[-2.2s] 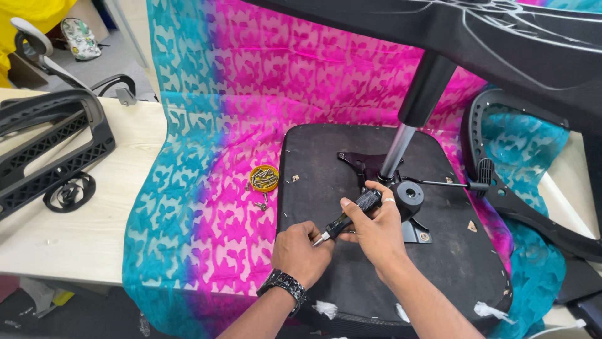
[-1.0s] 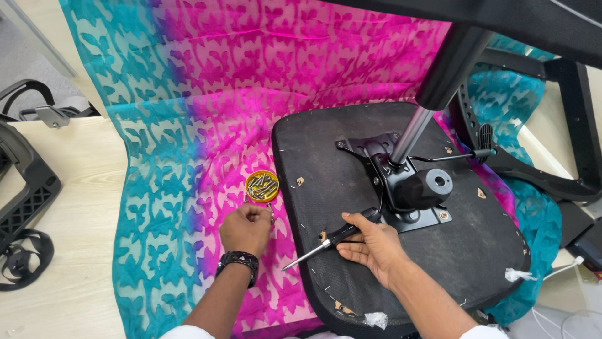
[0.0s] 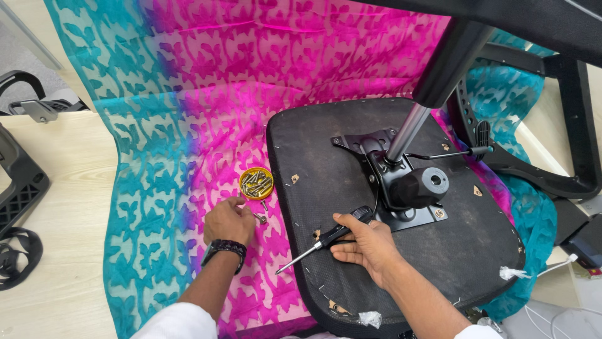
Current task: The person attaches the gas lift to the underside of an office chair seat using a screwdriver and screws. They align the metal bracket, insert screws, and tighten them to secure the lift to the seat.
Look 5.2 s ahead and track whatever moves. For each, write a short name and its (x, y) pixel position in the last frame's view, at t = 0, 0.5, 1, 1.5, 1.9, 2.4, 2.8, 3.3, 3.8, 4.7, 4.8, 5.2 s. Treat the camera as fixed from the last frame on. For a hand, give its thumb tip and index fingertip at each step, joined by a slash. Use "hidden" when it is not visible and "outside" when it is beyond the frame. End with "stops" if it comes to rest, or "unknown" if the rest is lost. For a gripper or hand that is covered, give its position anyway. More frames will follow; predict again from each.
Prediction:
left hand: (244, 210)/(242, 201) (240, 206)/(237, 194) (246, 183)/(251, 176) (253, 181)/(257, 174) (256, 175)/(254, 172) (248, 173)/(251, 172) (262, 175)/(248, 168) (260, 174)/(250, 168) (263, 183)/(251, 170) (259, 182)/(253, 174) (255, 181)/(250, 172) (253, 180)/(245, 178)

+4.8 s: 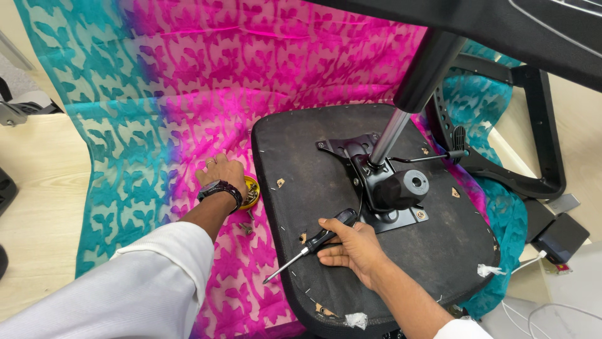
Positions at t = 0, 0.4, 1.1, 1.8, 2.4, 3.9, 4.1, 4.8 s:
black-handled screwdriver: (312, 246) (312, 246) (339, 242) (347, 262) (344, 263) (352, 247) stops
small metal washer: hidden hidden (289, 230) (310, 242) (306, 245) (317, 220) (316, 221) (314, 225)
silver screw: hidden hidden (224, 210) (225, 211) (226, 211) (315, 223) (315, 224) (314, 228)
left hand: (239, 186)/(234, 177) (237, 185)/(229, 183) (286, 229)/(288, 239) (231, 217)/(227, 212) (237, 211)/(227, 206) (310, 223)/(313, 222) (311, 221)/(314, 219) (312, 228)/(314, 221)
right hand: (322, 220)/(327, 235) (322, 221)/(327, 235) (307, 221)/(322, 223) (314, 240)/(318, 231) (311, 243)/(315, 235) (324, 219)/(332, 209) (322, 221)/(330, 210) (321, 226)/(331, 214)

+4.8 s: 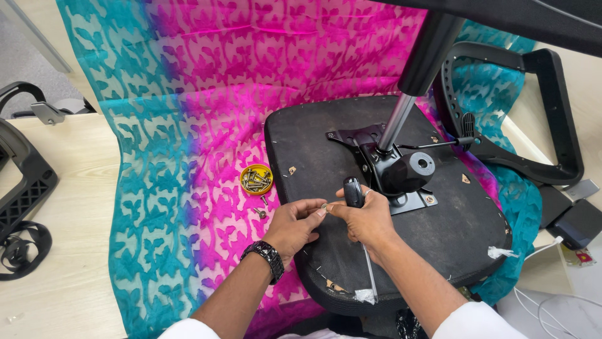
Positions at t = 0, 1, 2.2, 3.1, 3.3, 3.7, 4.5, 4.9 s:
black-handled screwdriver: (361, 231) (356, 228) (375, 137) (377, 144) (368, 114) (354, 94) (342, 83) (343, 85)
small metal washer: (325, 207) (322, 202) (320, 146) (327, 138) stops
silver screw: (324, 206) (320, 203) (319, 143) (333, 132) (333, 131) (332, 129) (330, 122) (329, 123)
left hand: (323, 210)/(326, 205) (321, 208)/(320, 206) (319, 145)/(322, 144) (329, 134)/(329, 135) stops
right hand: (331, 207)/(340, 197) (323, 202)/(325, 197) (372, 132)/(409, 103) (371, 139)/(404, 111) (360, 113)/(390, 82) (348, 91)/(372, 61) (331, 78)/(351, 37) (337, 76)/(353, 43)

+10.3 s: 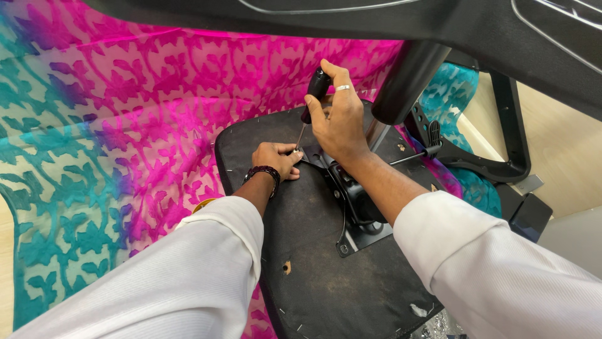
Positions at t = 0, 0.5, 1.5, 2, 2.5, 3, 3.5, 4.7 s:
black-handled screwdriver: (311, 105) (312, 108) (311, 108) (309, 108) (307, 109) (311, 109) (310, 116) (309, 117)
left hand: (301, 154)/(296, 146) (301, 154)/(296, 149) (304, 169)/(293, 145) (307, 181)/(289, 148) (308, 185)/(290, 151) (309, 186)/(291, 150) stops
right hand: (307, 95)/(322, 61) (310, 100)/(327, 65) (310, 107)/(327, 65) (305, 106)/(322, 67) (302, 108)/(320, 68) (308, 113)/(328, 68) (307, 105)/(324, 76) (306, 109)/(319, 85)

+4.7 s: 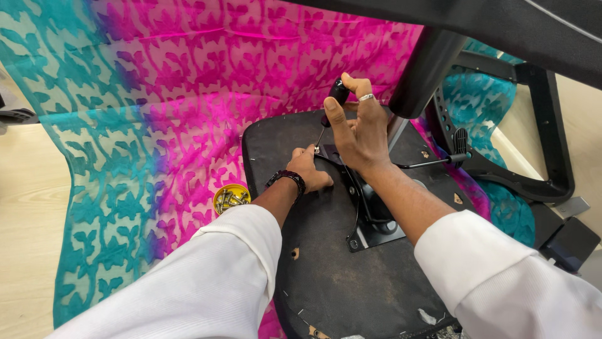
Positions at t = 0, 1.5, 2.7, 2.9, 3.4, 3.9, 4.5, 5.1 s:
left hand: (330, 183)/(309, 144) (324, 137)/(323, 138) (322, 137)/(322, 140) (322, 136)/(321, 138) (325, 138)/(323, 141) (323, 137)/(321, 139) (322, 158)/(316, 143) (327, 172)/(316, 148)
right hand: (328, 99)/(343, 80) (390, 88)/(431, 72) (390, 92)/(418, 84) (389, 92)/(418, 84) (333, 134)/(368, 97) (328, 98)/(345, 60) (332, 91)/(346, 59) (334, 102)/(355, 65)

